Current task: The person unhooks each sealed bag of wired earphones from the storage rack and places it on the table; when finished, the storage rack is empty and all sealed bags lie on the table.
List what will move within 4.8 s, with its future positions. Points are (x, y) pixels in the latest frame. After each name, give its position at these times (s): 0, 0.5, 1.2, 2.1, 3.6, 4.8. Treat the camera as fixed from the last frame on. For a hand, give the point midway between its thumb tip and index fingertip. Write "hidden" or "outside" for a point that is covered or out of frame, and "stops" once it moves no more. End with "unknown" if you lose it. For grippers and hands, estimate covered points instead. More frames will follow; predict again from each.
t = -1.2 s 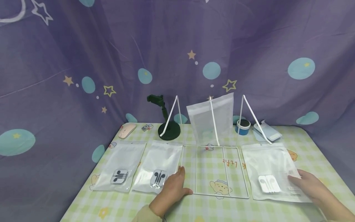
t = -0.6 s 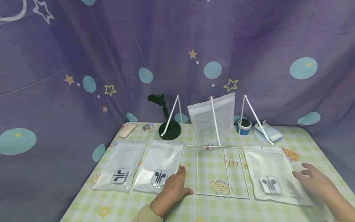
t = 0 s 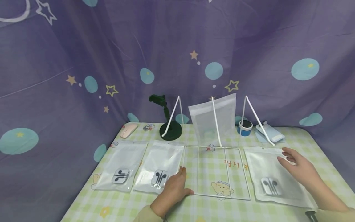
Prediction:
frosted sealed bag with greenish earphones: (214, 121) (214, 121) (214, 121) (214, 123) (218, 137) (224, 164)
right hand: (276, 152) (253, 137) (235, 123) (228, 122) (228, 142) (237, 162)

